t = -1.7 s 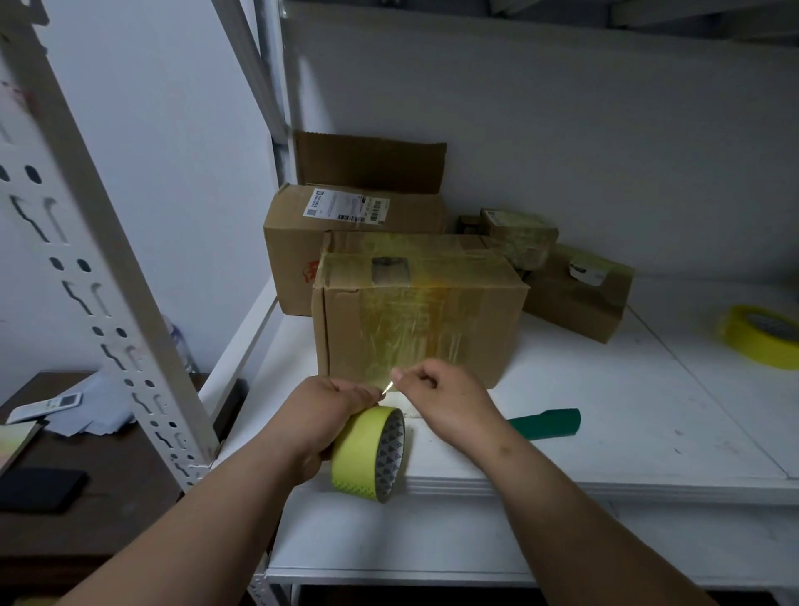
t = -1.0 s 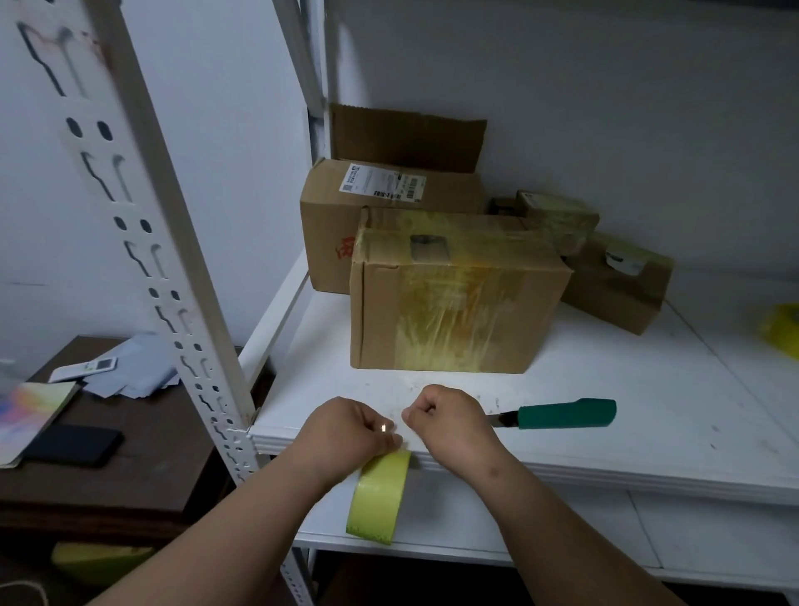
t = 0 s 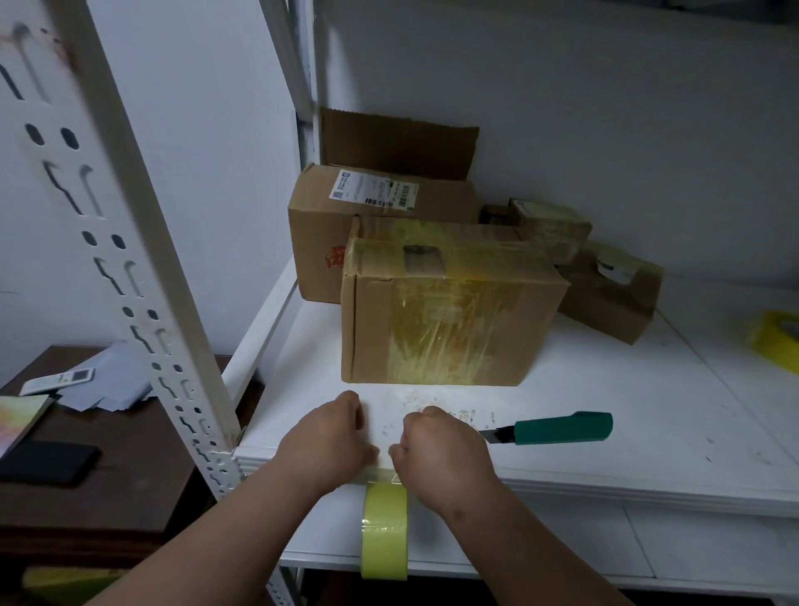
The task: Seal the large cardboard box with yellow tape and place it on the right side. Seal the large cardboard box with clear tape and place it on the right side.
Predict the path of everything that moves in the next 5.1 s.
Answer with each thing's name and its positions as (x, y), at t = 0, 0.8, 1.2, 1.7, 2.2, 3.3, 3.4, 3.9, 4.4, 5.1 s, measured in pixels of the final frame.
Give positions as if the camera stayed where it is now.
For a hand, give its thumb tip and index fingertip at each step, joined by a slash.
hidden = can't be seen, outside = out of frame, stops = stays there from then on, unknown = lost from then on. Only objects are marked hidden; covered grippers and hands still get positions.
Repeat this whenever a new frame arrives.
yellow-green tape roll with patterned core: (385, 530) (397, 489) stops
cardboard box wrapped in yellow tape: (446, 307) (446, 307) (442, 300) (598, 276) outside outside outside outside stops
large cardboard box with red characters: (372, 209) (372, 209) (372, 209) (372, 209) (372, 209) (372, 209) (372, 209) (372, 209) (372, 209) (409, 229)
left hand: (374, 442)/(357, 423) (427, 317)/(400, 267) (396, 256)/(362, 255) (595, 190)/(539, 180) outside outside outside outside (571, 281)/(542, 271) (365, 219)/(327, 203)
right hand: (394, 434)/(406, 440) (444, 307)/(474, 262) (514, 263)/(547, 238) (790, 337)/(750, 319) outside outside outside outside (600, 346)/(581, 330) (443, 207)/(459, 199)

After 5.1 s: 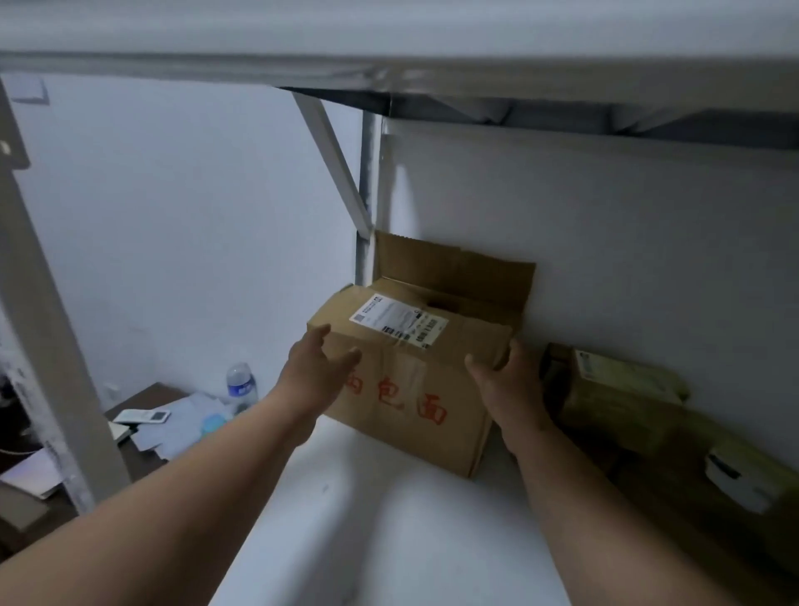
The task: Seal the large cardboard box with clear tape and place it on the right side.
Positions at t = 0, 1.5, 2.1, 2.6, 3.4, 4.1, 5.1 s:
large cardboard box with red characters: (412, 369) (419, 436) (418, 442) (406, 454) (397, 454) (399, 446) (425, 477)
left hand: (360, 352)/(334, 325) (173, 363)/(247, 390) (279, 352)/(279, 323) (278, 343)/(247, 348) (348, 408)/(341, 360) (328, 475)/(368, 391) (337, 431)/(340, 390)
right hand: (456, 351)/(492, 340) (521, 504)/(500, 486) (480, 446)/(506, 415) (498, 461)/(515, 441) (457, 474)/(464, 446) (360, 493)/(407, 432) (446, 471)/(482, 443)

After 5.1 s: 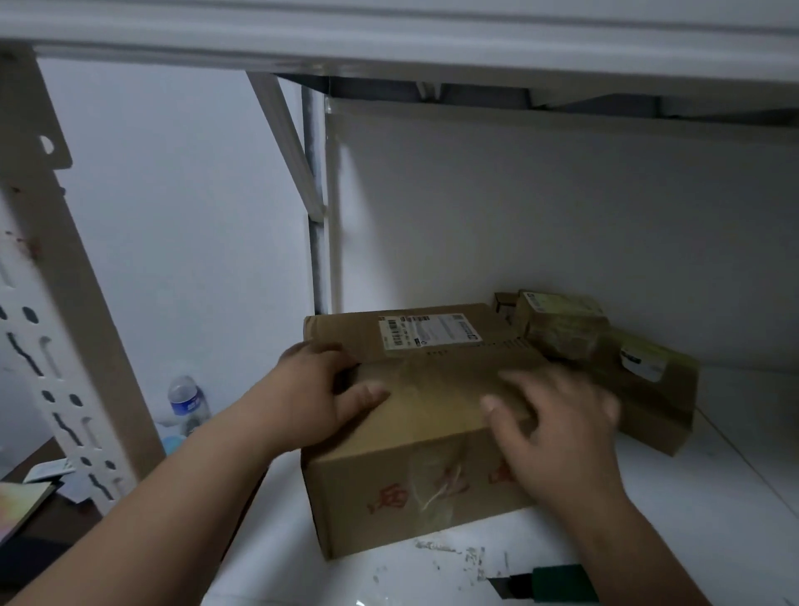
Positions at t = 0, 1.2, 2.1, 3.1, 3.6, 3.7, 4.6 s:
large cardboard box with red characters: (431, 425) (407, 437) (406, 440) (419, 446) stops
left hand: (384, 391)/(359, 362) (391, 411)/(385, 364) (377, 410)/(381, 350) (291, 445)/(273, 392) (254, 568)/(242, 532) (255, 595)/(249, 556) outside
right hand: (492, 394)/(498, 372) (407, 388)/(412, 348) (399, 401)/(389, 377) (470, 502)/(473, 526) outside outside outside

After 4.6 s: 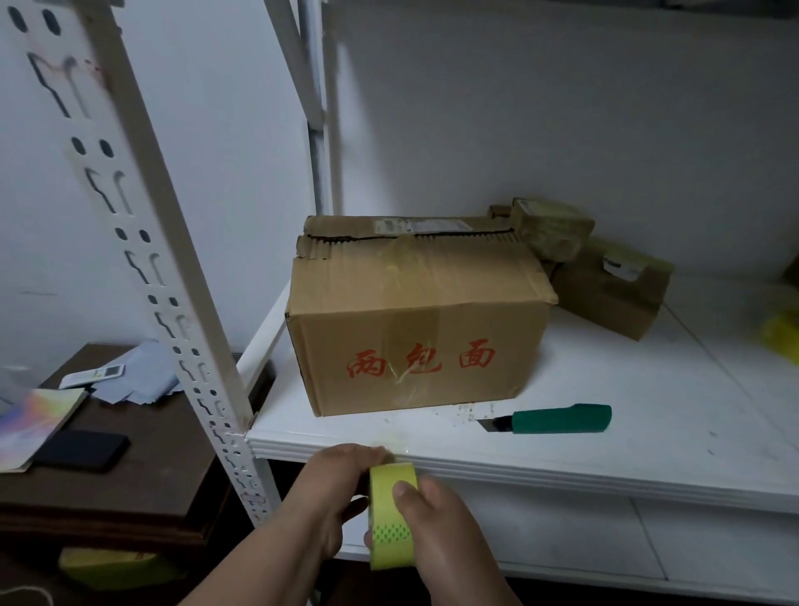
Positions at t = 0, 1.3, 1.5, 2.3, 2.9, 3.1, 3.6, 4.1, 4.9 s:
yellow-green tape roll with patterned core: (392, 515) (463, 553) (442, 541) (281, 288) (450, 202) (458, 204) (474, 207) (467, 224) (460, 234)
left hand: (389, 458)/(392, 465) (449, 454)/(434, 428) (421, 422)/(415, 426) (248, 212)/(262, 222) (269, 199)/(280, 202) (272, 192)/(280, 198) (275, 212)/(277, 218) (290, 235)/(285, 241) (301, 261)/(292, 283)
right hand: (393, 481)/(380, 491) (423, 450)/(418, 460) (410, 447)/(398, 454) (319, 354)/(322, 317) (423, 173)/(433, 161) (444, 179)/(441, 163) (428, 204)/(429, 192) (411, 225)/(414, 225) (408, 234)/(417, 234)

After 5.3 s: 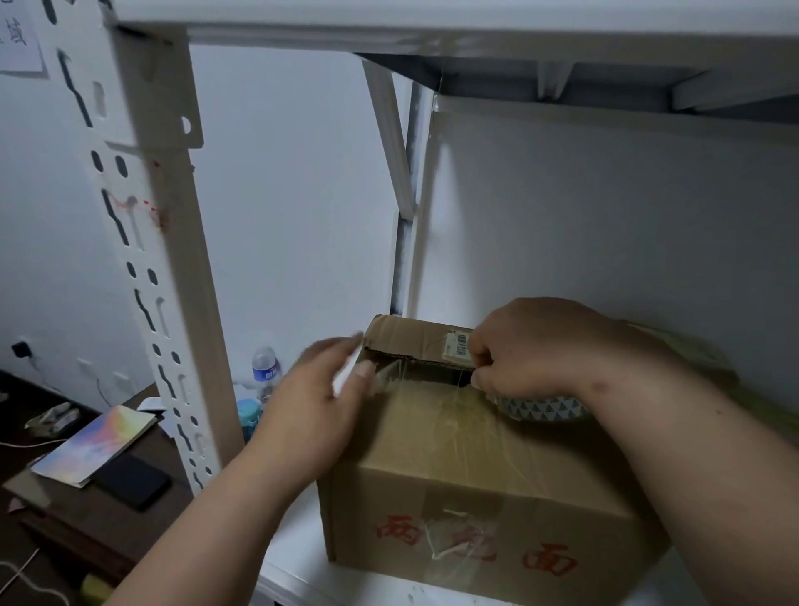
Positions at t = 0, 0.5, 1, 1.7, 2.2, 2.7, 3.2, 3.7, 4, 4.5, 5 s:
yellow-green tape roll with patterned core: (539, 402) (546, 375) (539, 378) (625, 389) (677, 404) (687, 431) (669, 449) (653, 448) (661, 456) (677, 291) (447, 225)
large cardboard box with red characters: (482, 469) (488, 464) (494, 468) (492, 470) (492, 473) (495, 474) (492, 468) (461, 454) (462, 456) (514, 440) (455, 434)
left hand: (368, 357)/(367, 330) (438, 441)/(404, 362) (482, 452)/(425, 371) (474, 482)/(442, 368) (471, 506)/(446, 369) (482, 510)/(456, 378) (539, 512)/(495, 389) (653, 544)/(622, 400) (640, 545)/(628, 407) (651, 431)/(610, 307) (470, 320)/(428, 233)
right hand: (480, 365)/(490, 372) (516, 385)/(493, 321) (541, 384)/(544, 312) (622, 372)/(612, 329) (703, 411)/(669, 351) (695, 425)/(672, 379) (669, 453)/(660, 400) (668, 459)/(659, 416) (628, 485)/(600, 469) (658, 324)/(686, 298) (433, 262)/(480, 192)

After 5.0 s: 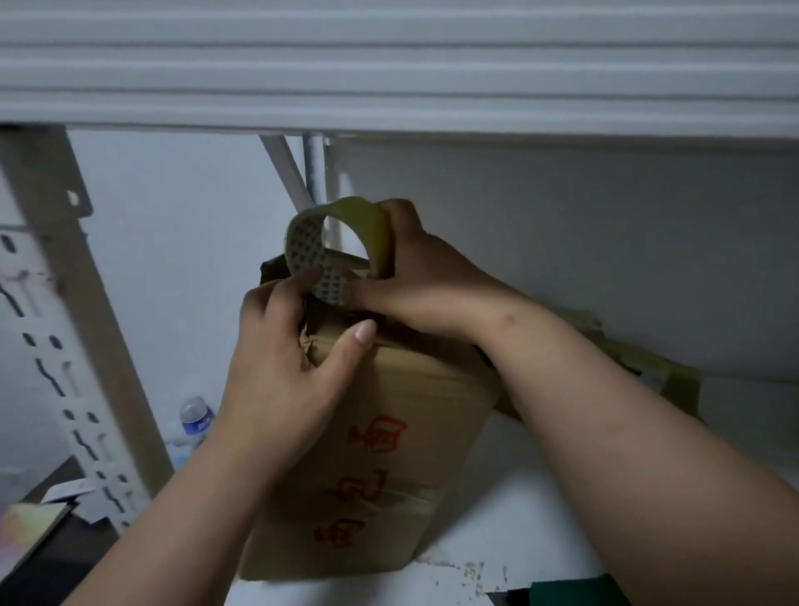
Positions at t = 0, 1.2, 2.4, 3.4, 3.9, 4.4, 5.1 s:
yellow-green tape roll with patterned core: (338, 252) (458, 291) (484, 426) (396, 347) (502, 353) (561, 355) (612, 413)
large cardboard box with red characters: (368, 425) (366, 414) (369, 406) (454, 441) (465, 429) (473, 430) (474, 428)
left hand: (364, 329)/(323, 261) (399, 321)/(350, 257) (358, 316)/(346, 300) (405, 382)/(368, 332) (404, 385)/(378, 337) (413, 379)/(383, 342) (413, 383)/(384, 350)
right hand: (331, 285)/(363, 220) (453, 292)/(464, 247) (478, 447)/(470, 404) (390, 366)/(392, 297) (491, 355)/(485, 305) (568, 336)/(569, 305) (627, 405)/(582, 362)

